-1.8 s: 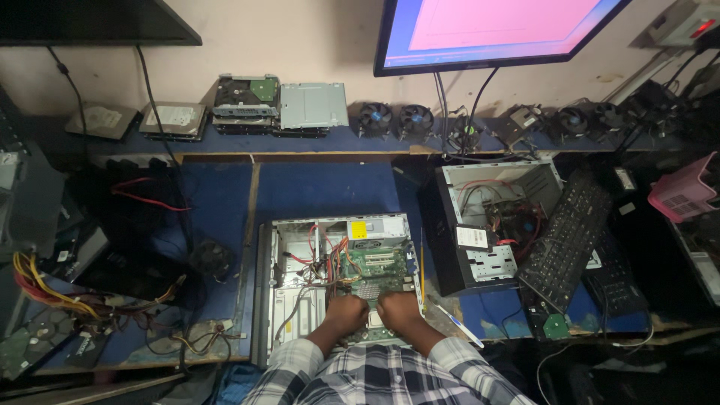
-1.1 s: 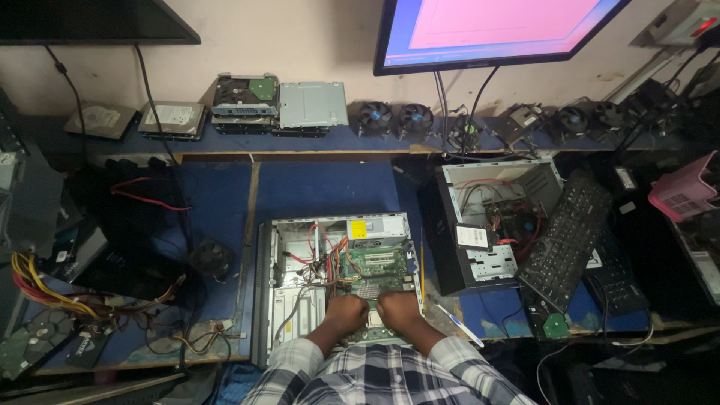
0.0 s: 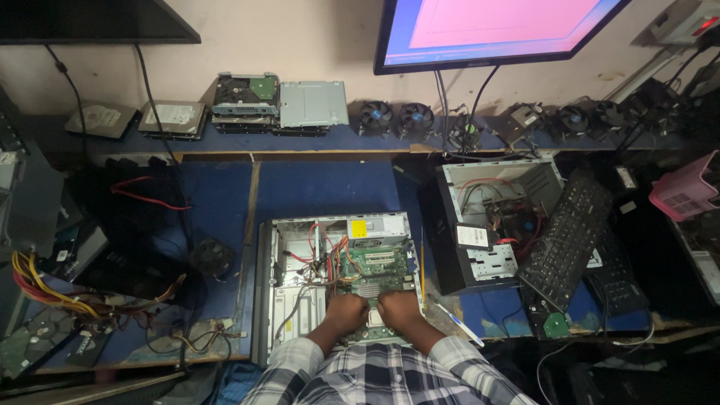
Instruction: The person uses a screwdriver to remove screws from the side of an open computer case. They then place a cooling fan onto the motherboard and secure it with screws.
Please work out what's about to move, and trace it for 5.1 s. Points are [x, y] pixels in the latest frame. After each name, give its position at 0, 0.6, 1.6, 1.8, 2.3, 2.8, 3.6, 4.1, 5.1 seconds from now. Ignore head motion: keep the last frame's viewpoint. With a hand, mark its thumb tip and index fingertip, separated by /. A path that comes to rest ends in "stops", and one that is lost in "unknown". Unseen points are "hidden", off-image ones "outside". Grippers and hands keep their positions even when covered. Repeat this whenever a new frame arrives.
black CPU cooling fan with heatsink: [210, 256] [210, 256] [210, 256] [210, 256] [210, 256] [197, 269] [250, 275] [348, 315] [390, 327]
left hand: [368, 312]/[362, 312] [364, 314]/[360, 312] [355, 319]/[351, 315] [355, 323]/[351, 317] [268, 287]/[265, 276] [222, 268]/[197, 256] [262, 292]/[227, 266] [357, 333]/[339, 294] [390, 352]/[385, 308]
right hand: [378, 306]/[383, 306] [375, 307]/[382, 306] [367, 315]/[371, 310] [367, 316]/[370, 309] [377, 330]/[381, 325] [377, 325]/[383, 322] [382, 322]/[387, 320] [407, 314]/[409, 310] [396, 383]/[388, 378]

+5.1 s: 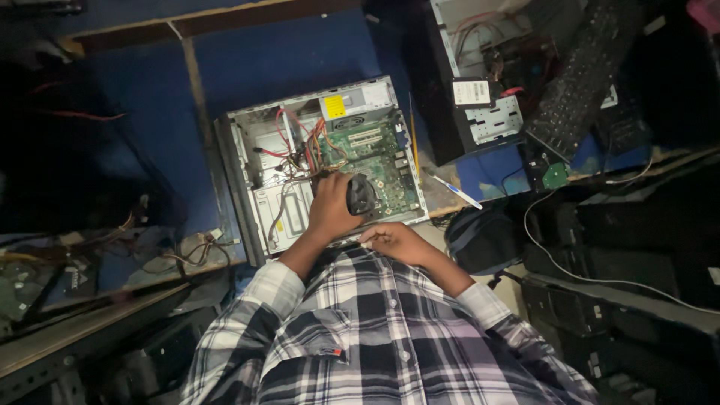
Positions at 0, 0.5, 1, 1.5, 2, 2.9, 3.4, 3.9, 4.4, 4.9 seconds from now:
black CPU cooling fan with heatsink: [358, 195] [370, 201] [357, 200] [340, 201] [338, 202] [342, 199] [342, 204] stops
left hand: [361, 219]/[351, 176] [375, 222]/[375, 181] [352, 225]/[354, 212] [306, 222]/[302, 220] [309, 228]/[304, 223] [309, 227]/[306, 225] [308, 227]/[304, 224] [309, 228]/[306, 225] stops
right hand: [370, 245]/[362, 241] [379, 237]/[372, 236] [361, 227]/[357, 228] [344, 222]/[339, 178] [347, 222]/[334, 182] [346, 221]/[341, 180] [349, 224]/[341, 180] [348, 224]/[340, 182] [346, 223]/[339, 179] [343, 227]/[336, 180]

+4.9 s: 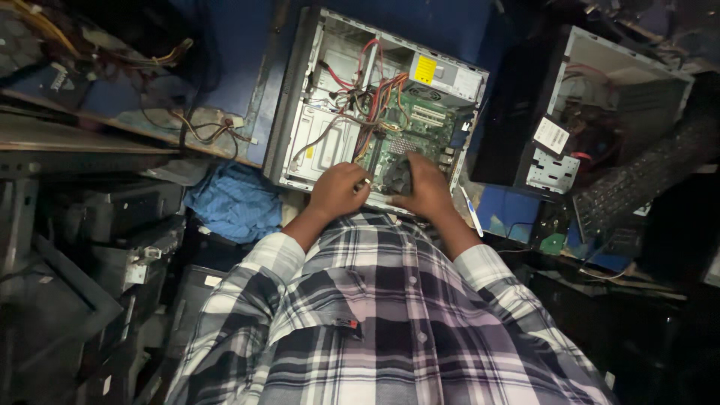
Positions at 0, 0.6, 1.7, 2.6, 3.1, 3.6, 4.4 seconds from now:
black CPU cooling fan with heatsink: [398, 177] [404, 182] [411, 191] [412, 195] [415, 196] [419, 199] [420, 200]
yellow screwdriver: [466, 159] [466, 159] [472, 192] [503, 207] [505, 209] [524, 204] [526, 257]
left hand: [367, 187]/[367, 180] [364, 187]/[368, 183] [395, 199]/[393, 174] [406, 218]/[400, 162] [406, 218]/[402, 162] [409, 223]/[401, 165] [404, 196]/[405, 174]
right hand: [390, 199]/[409, 152] [471, 225]/[472, 221] [463, 214]/[467, 213] [496, 234]/[505, 224] [494, 235]/[507, 224] [511, 222]/[525, 211] [536, 258]/[547, 244]

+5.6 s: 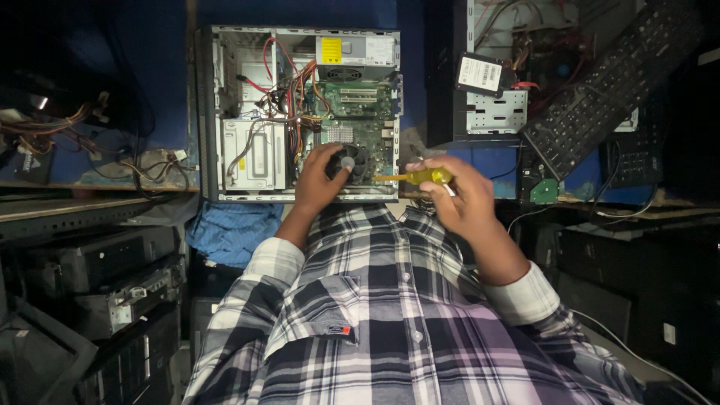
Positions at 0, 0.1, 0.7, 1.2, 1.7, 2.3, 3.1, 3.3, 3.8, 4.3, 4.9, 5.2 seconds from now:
black CPU cooling fan with heatsink: [348, 163] [347, 163] [346, 147] stops
yellow screwdriver: [412, 177] [409, 177] [387, 180] [409, 172] [397, 178] [395, 183] [396, 175] [405, 170] [391, 180] [394, 174] [396, 171] [405, 172]
left hand: [347, 169]/[341, 147] [347, 168]/[340, 147] [375, 187]/[378, 174] [388, 187]/[392, 170] [385, 183]/[390, 170] [389, 184]/[395, 175] [386, 181]/[402, 159] [392, 185]/[395, 158] [393, 187]/[407, 168] [391, 181]/[400, 168] [393, 180]/[400, 165] [391, 187]/[407, 163]
right hand: [424, 179]/[425, 162] [416, 183]/[420, 162] [361, 191]/[401, 170] [381, 169]/[409, 162] [387, 192]/[388, 157] [384, 195]/[382, 168] [391, 190]/[398, 159] [383, 158]/[418, 168] [387, 192]/[388, 168] [385, 189]/[392, 161] [386, 184]/[392, 155] [388, 175]/[399, 156]

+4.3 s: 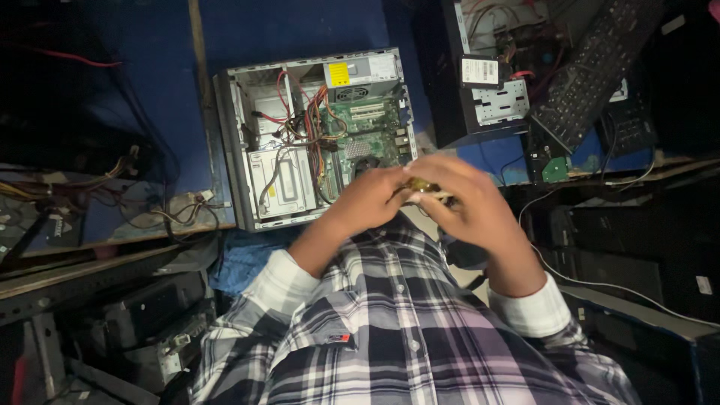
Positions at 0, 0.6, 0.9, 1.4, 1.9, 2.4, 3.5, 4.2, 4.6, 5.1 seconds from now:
yellow screwdriver: [416, 185] [418, 182] [427, 182] [415, 188] [425, 181] [426, 180] [416, 185] [430, 178] [376, 138] [358, 130]
left hand: [412, 192]/[419, 179] [415, 191]/[420, 176] [413, 198]/[425, 173] [417, 193]/[415, 184] [415, 190]/[419, 172] [414, 191]/[416, 171] [411, 188]/[418, 176] [414, 190]/[422, 169] [368, 151]/[364, 132] [353, 146]/[353, 128]
right hand: [413, 200]/[417, 172] [414, 195]/[416, 167] [413, 187]/[422, 167] [419, 200]/[414, 173] [409, 195]/[422, 171] [408, 186]/[429, 168] [418, 201]/[417, 172] [408, 191]/[419, 158] [366, 152]/[367, 120] [352, 144]/[347, 111]

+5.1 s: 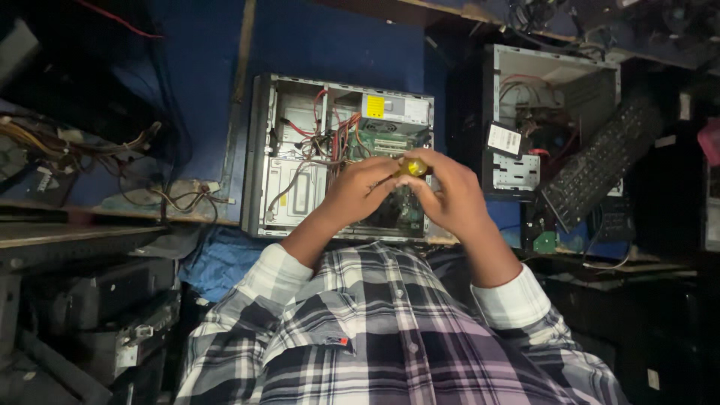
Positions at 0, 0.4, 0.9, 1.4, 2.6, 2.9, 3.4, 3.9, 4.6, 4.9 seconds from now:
yellow screwdriver: [412, 168] [414, 172] [400, 171] [403, 168] [388, 175] [390, 172] [402, 172] [402, 169] [405, 168] [397, 182]
left hand: [400, 180]/[404, 164] [398, 184]/[406, 163] [394, 180]/[402, 169] [391, 181]/[399, 165] [407, 188]/[406, 176] [410, 186]/[412, 166] [410, 193]/[415, 175] [420, 188]/[410, 175] [421, 188]/[410, 170] [419, 194]/[415, 182]
right hand: [405, 179]/[410, 150] [396, 184]/[414, 161] [408, 182]/[397, 157] [390, 183]/[395, 158] [367, 188]/[389, 167] [391, 187]/[389, 159] [387, 186]/[401, 161] [371, 169]/[419, 172] [374, 173]/[417, 169] [396, 195]/[388, 168]

